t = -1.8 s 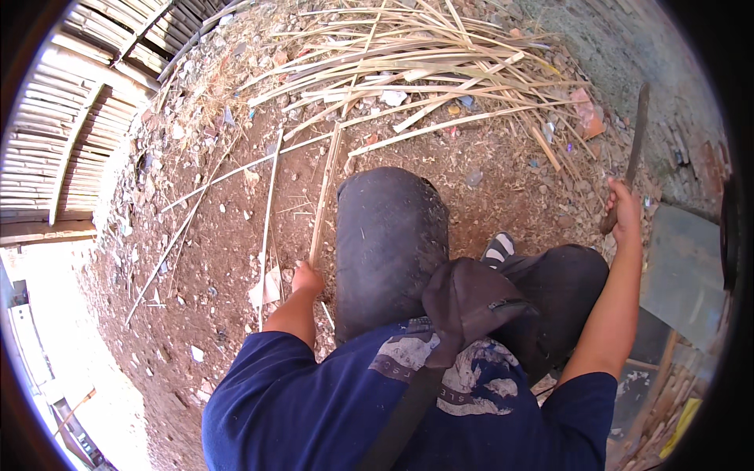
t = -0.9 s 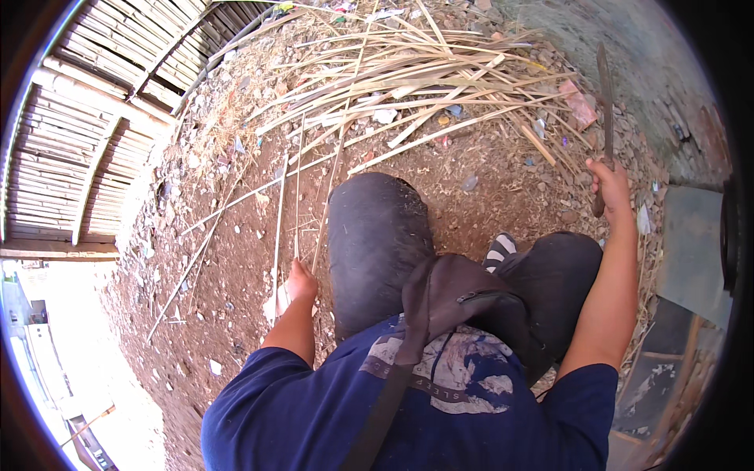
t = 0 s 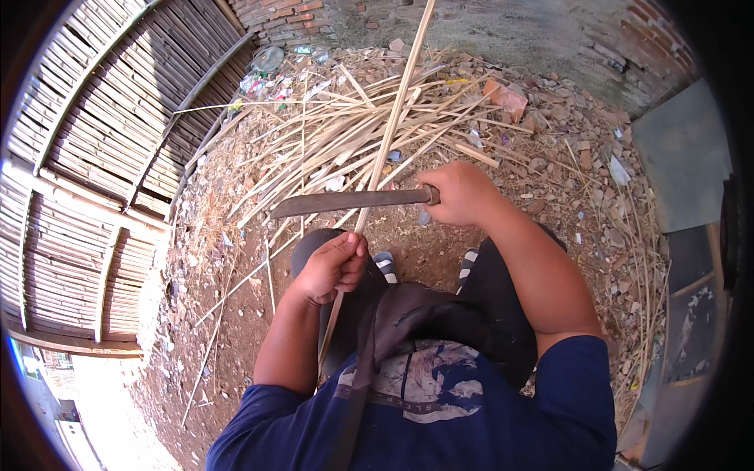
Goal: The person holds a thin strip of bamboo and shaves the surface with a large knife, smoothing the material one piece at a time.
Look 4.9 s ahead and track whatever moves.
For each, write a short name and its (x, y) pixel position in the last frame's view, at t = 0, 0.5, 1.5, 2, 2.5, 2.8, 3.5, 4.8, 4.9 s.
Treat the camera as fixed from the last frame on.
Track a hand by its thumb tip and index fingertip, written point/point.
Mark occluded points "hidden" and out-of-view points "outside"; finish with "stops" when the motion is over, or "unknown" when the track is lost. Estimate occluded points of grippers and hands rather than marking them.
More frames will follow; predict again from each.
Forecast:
large knife: (359, 199) (389, 161) (373, 199) (364, 206) (373, 193) (375, 190) (380, 174) (385, 201) (387, 187)
thin bamboo strip: (368, 203) (403, 202) (401, 207) (394, 205) (398, 204) (399, 206) (399, 203) (406, 216) (402, 218)
left hand: (352, 231)/(356, 252) (377, 245)/(380, 248) (379, 240)/(388, 240) (381, 246)/(383, 237) (387, 248)/(386, 238) (388, 252)/(386, 240) (391, 245)/(387, 241) (415, 247)/(401, 250) (417, 249)/(400, 250)
right hand: (425, 205)/(430, 193) (442, 195)/(446, 187) (436, 207)/(434, 198) (427, 209)/(428, 202) (434, 202)/(435, 197) (436, 204)/(435, 197) (439, 196)/(437, 188) (450, 213)/(446, 202) (448, 207)/(444, 197)

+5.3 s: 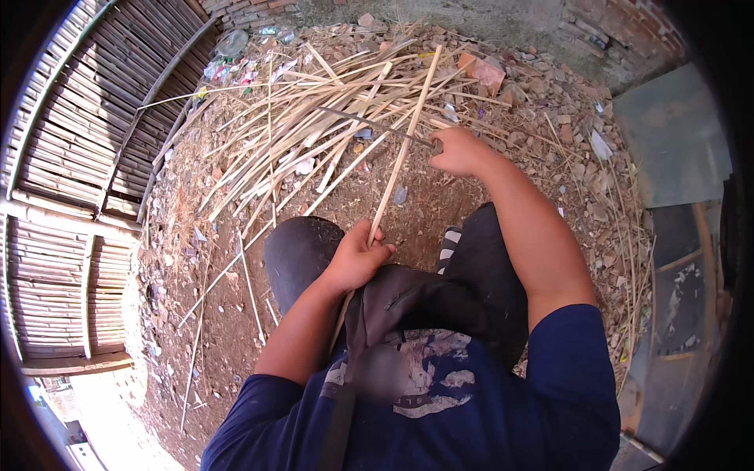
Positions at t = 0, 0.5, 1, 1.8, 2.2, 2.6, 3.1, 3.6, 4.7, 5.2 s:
large knife: (382, 127) (349, 194) (375, 131) (346, 188) (348, 188) (358, 170) (381, 118) (349, 195) (354, 177) (340, 188)
right hand: (433, 164)/(431, 152) (420, 191)/(413, 179) (428, 172)/(425, 154) (419, 191)/(415, 178) (419, 194)/(416, 180) (423, 189)/(414, 172) (427, 163)/(429, 155) (416, 191)/(412, 181) (418, 195)/(415, 186) (414, 188)/(409, 178)

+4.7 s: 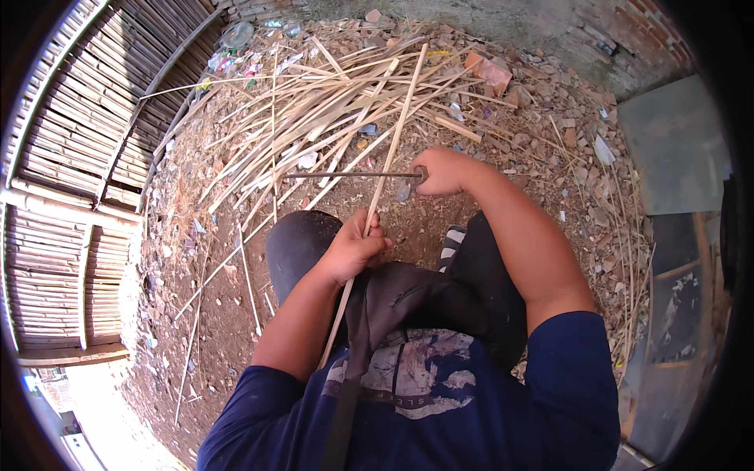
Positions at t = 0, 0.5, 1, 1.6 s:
large knife: (357, 174) (343, 185) (362, 141) (434, 83)
left hand: (391, 246)/(374, 228) (388, 250)/(372, 232) (386, 252)/(373, 234) (371, 249)/(357, 239)
right hand: (422, 195)/(419, 185) (417, 187)/(412, 177) (422, 180)/(417, 168) (459, 135)/(466, 133)

